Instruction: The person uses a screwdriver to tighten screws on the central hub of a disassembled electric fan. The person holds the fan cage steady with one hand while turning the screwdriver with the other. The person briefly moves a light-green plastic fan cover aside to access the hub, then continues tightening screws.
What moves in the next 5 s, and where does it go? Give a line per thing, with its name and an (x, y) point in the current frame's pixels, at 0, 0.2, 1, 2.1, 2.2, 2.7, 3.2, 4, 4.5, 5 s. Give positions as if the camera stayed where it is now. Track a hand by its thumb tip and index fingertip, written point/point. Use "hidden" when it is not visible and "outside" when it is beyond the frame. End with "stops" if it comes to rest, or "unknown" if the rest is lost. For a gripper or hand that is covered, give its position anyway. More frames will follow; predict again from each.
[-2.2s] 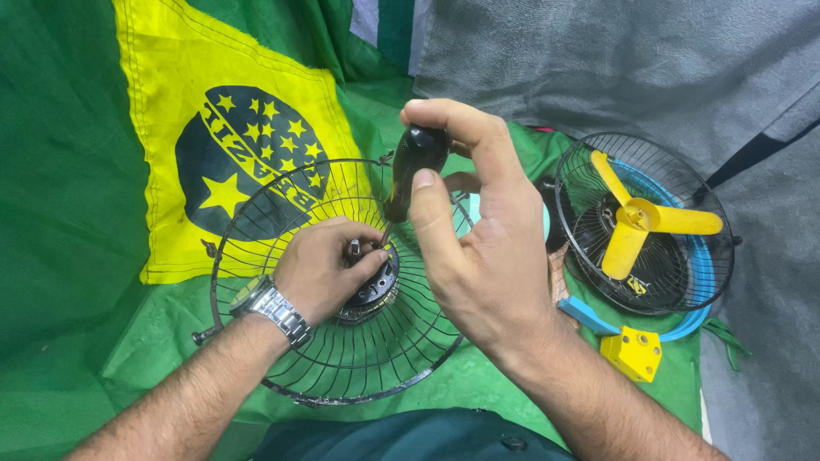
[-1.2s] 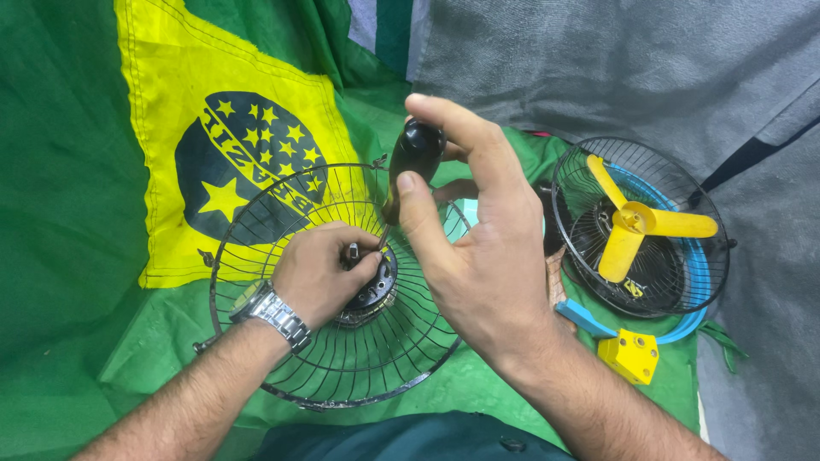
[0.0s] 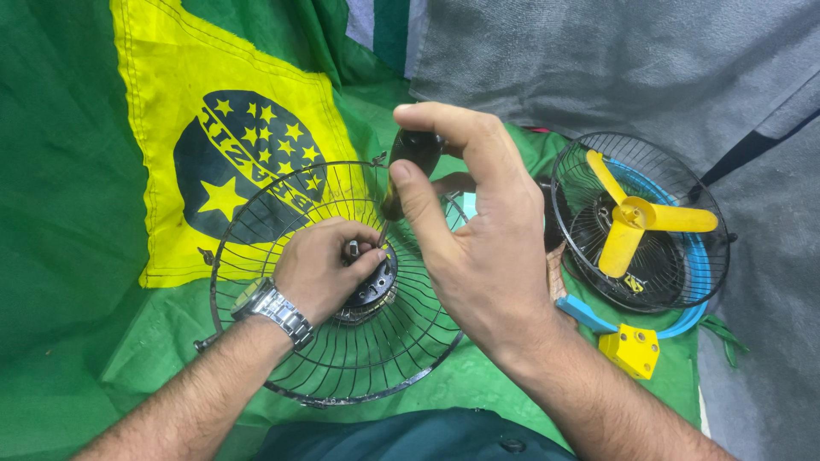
black-handled screwdriver: (407, 177) (409, 168) (401, 165) (410, 165) (414, 176) (390, 170) (379, 172) (378, 159) stops
right hand: (395, 165)/(408, 112) (422, 165)/(421, 101) (387, 152)/(407, 94) (407, 156)/(420, 108) (399, 155)/(421, 110) (366, 154)/(392, 99) (358, 160)/(379, 103) (363, 149)/(369, 89) (370, 150)/(389, 91) (384, 153)/(382, 80)

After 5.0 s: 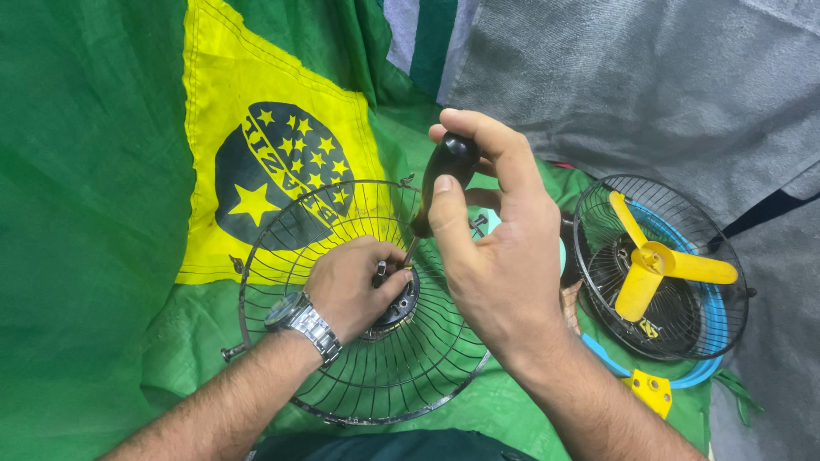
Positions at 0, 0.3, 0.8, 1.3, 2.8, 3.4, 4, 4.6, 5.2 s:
right hand: (438, 179)/(446, 113) (412, 180)/(441, 123) (441, 175)/(445, 111) (435, 192)/(441, 131) (410, 190)/(439, 129) (405, 180)/(441, 106) (442, 182)/(452, 119) (441, 180)/(450, 121) (436, 188)/(449, 115)

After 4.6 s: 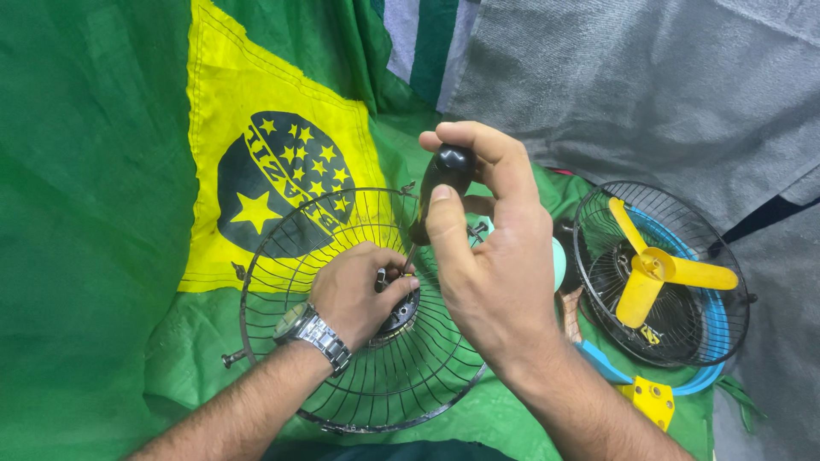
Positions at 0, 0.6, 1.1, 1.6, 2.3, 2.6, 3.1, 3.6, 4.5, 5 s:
black-handled screwdriver: (437, 190) (429, 187) (435, 192) (435, 188) (433, 190) (429, 196) (434, 190) (439, 183) (438, 178) (455, 175)
left hand: (417, 284)/(405, 274) (411, 280)/(391, 279) (406, 279)/(395, 277) (411, 285)/(390, 280) (406, 281)/(396, 279) (409, 282)/(389, 280) (406, 281)/(398, 276) (409, 282)/(392, 272) (398, 276)/(396, 259) (401, 272)/(385, 270)
right hand: (440, 191)/(448, 133) (435, 199)/(447, 127) (425, 200)/(446, 138) (446, 185)/(446, 119) (442, 184)/(441, 120) (408, 204)/(437, 141) (436, 181)/(442, 115) (428, 191)/(456, 118) (437, 184)/(467, 102) (449, 179)/(483, 94)

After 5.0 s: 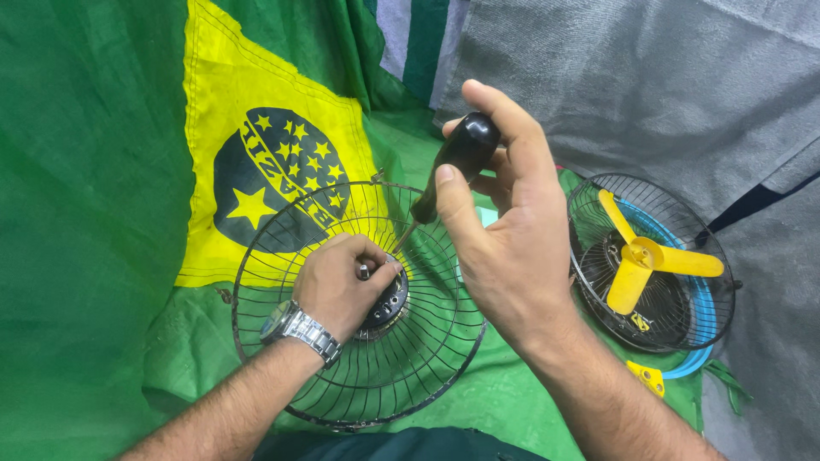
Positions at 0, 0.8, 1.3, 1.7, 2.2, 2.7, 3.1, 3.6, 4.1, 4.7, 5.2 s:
black-handled screwdriver: (447, 168) (407, 260) (402, 262) (402, 260) (403, 257) (404, 265) (410, 266) (407, 265) (415, 260) (405, 265) (408, 264)
left hand: (395, 268)/(379, 267) (390, 274)/(374, 275) (383, 284)/(375, 272) (380, 279)/(375, 267) (387, 281)/(383, 269) stops
right hand: (442, 172)/(473, 88) (387, 265)/(395, 259) (378, 269)/(398, 264) (387, 272)/(398, 266) (399, 270)/(403, 251) (403, 286)/(401, 268) (397, 273)/(403, 267) (390, 272)/(397, 268) (396, 268)/(407, 264) (394, 271)/(404, 265) (389, 271)/(406, 266)

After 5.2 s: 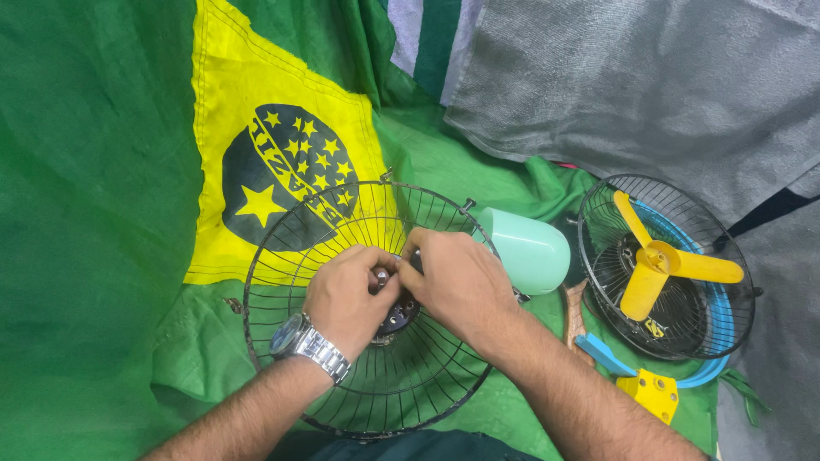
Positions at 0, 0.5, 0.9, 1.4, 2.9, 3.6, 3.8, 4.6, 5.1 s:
black-handled screwdriver: (418, 260) (425, 259) (418, 258) (419, 260) (509, 296) (425, 259) (522, 301) (518, 297) (528, 302)
right hand: (398, 266)/(415, 262) (391, 264)/(425, 265) (406, 269)/(413, 261) (393, 267)/(420, 263) (400, 276)/(399, 263) (396, 267)/(422, 263) (393, 266)/(417, 259) (399, 270)/(418, 267) (388, 270)/(425, 267)

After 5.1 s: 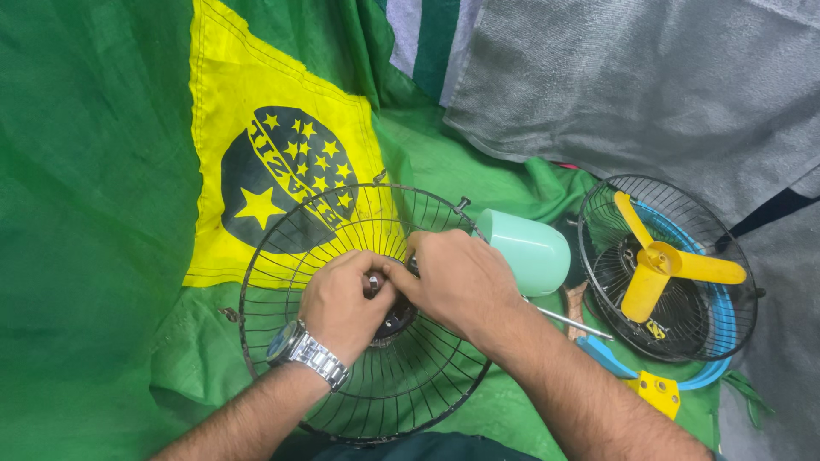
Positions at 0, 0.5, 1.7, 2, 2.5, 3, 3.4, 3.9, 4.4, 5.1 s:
black-handled screwdriver: (528, 303) (508, 280) (434, 252) (471, 255) (543, 324) (633, 327) (630, 330) (625, 326) (622, 320) (571, 269)
wire fan cage with motor hub: (377, 307) (379, 307) (382, 304) (383, 298) (320, 284) (219, 322) stops
long metal screw: hidden hidden (406, 272) (440, 271) (464, 259) (571, 242) (566, 250) (556, 247) (551, 249) hidden
wire fan grille with yellow blades: (666, 266) (666, 266) (666, 266) (666, 266) (666, 266) (666, 266) (536, 152) (522, 145) (483, 126) (565, 159)
left hand: (390, 284)/(387, 273) (398, 285)/(391, 266) (404, 282)/(397, 272) (401, 277)/(399, 266) (332, 262)/(332, 236) (308, 238)/(311, 221) (479, 213)/(467, 236) (453, 200)/(463, 226) (445, 186)/(454, 205) (447, 266)/(468, 264)
right hand: (388, 271)/(425, 268) (398, 272)/(420, 268) (418, 261)/(430, 254) (450, 263)/(459, 262) (480, 251)/(483, 269) (593, 243)/(583, 243) (584, 247)/(575, 251) (578, 248)/(568, 248) (566, 245)/(564, 235) (538, 165)/(528, 181)

